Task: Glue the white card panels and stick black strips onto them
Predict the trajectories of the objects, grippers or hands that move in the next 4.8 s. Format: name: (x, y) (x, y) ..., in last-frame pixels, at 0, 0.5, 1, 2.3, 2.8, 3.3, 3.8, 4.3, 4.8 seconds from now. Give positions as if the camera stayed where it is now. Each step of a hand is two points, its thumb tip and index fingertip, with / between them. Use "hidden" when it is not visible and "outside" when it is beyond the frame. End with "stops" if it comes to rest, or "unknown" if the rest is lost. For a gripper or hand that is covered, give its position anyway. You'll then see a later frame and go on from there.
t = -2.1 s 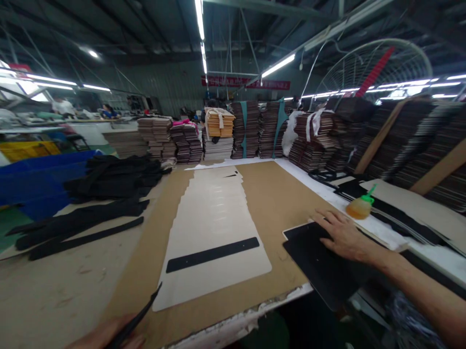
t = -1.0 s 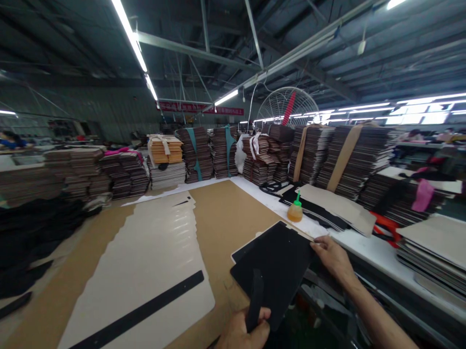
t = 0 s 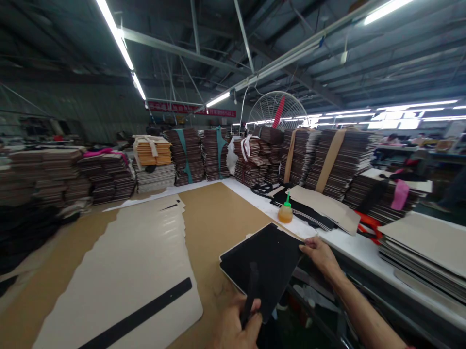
bunch of black strips: (250, 294) (245, 290) (245, 280) hidden hidden hidden outside outside outside
black-faced card panels: (264, 264) (264, 258) (266, 253) (257, 248) (260, 256) (245, 266) (166, 336) stops
white card panel: (131, 320) (131, 320) (131, 320) (131, 320) (131, 320) (131, 320) outside outside outside
left hand: (257, 310)/(257, 300) (247, 297)/(254, 290) (246, 295)/(251, 282) unknown
right hand: (301, 245)/(305, 245) (303, 243)/(305, 241) (304, 241)/(304, 238) (288, 237)/(288, 231) (266, 234)/(263, 231) (229, 259)/(228, 246) outside/(189, 344) unknown

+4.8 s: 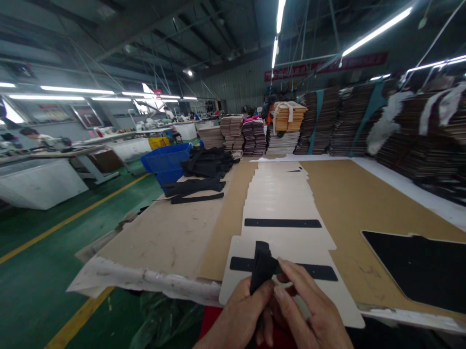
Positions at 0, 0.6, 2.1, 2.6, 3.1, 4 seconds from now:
bunch of black strips: (260, 273) (264, 280) hidden hidden hidden (223, 276)
black strip: hidden (294, 262) (293, 262) (288, 259) (348, 245) (269, 245)
left hand: (277, 275)/(286, 308) (280, 284)/(284, 301) unknown
right hand: (280, 292)/(275, 265) (302, 254)/(299, 262) (299, 245)/(293, 234) (303, 259)/(290, 245) (328, 221)/(323, 217) (246, 240)/(245, 242)

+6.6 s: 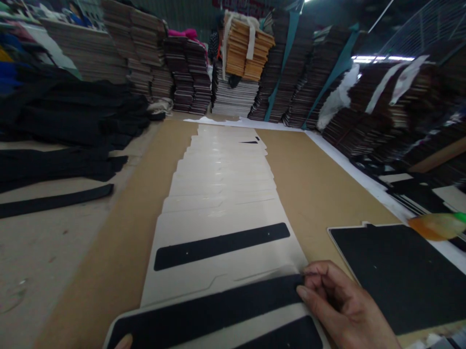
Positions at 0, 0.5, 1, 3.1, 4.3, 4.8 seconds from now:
white card panel: (218, 330) (217, 330) outside outside (409, 280) (400, 272)
black strip: (211, 310) (209, 309) (214, 311) (226, 340) (391, 245) (402, 248)
white card panel: (224, 256) (224, 256) (224, 256) (224, 256) (224, 256) (238, 331)
right hand: (300, 285)/(302, 280) (296, 280)/(300, 289) (314, 311)/(275, 281) outside/(327, 307) (435, 256)/(418, 237) outside/(307, 318)

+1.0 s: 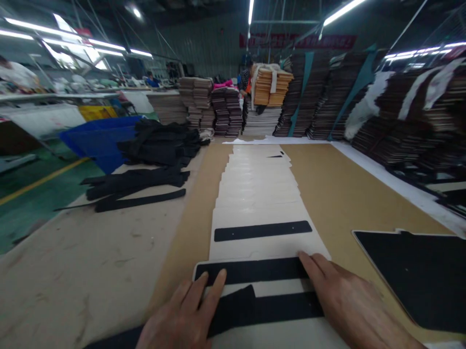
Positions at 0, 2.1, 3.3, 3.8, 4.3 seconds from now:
bunch of black strips: (208, 320) hidden hidden (209, 335) outside
white card panel: (266, 302) (273, 310) (450, 284) (438, 275) (438, 275)
black strip: (253, 270) (263, 277) (426, 248) (433, 248) (433, 248)
white card panel: (264, 238) (264, 238) (264, 238) (271, 288) outside
right hand: (331, 282)/(299, 258) (343, 323)/(339, 274) outside/(457, 240) (337, 333)/(329, 296) unknown

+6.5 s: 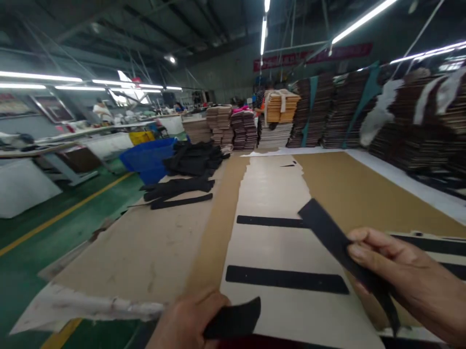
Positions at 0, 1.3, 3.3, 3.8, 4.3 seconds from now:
bunch of black strips: hidden (214, 293) hidden hidden (234, 280)
white card panel: (289, 293) (289, 293) hidden (275, 267) outside
black strip: (349, 254) (273, 250) hidden (270, 255) (275, 251)
right hand: (350, 248)/(344, 248) (261, 243)/(259, 249) unknown

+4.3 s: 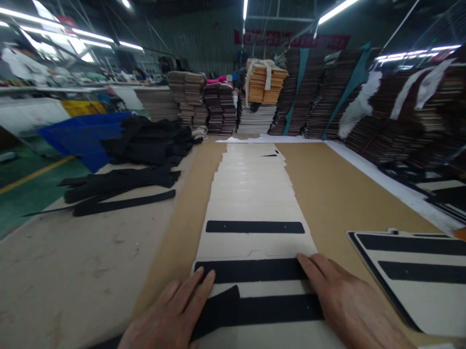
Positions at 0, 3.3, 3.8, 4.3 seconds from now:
bunch of black strips: (197, 320) (186, 274) (197, 311) outside
white card panel: (256, 236) (256, 236) (257, 272) outside
left hand: (178, 329)/(210, 278) (179, 288)/(192, 265) (173, 341)/(194, 292) outside
right hand: (331, 283)/(298, 260) outside (320, 325)/(313, 294) unknown

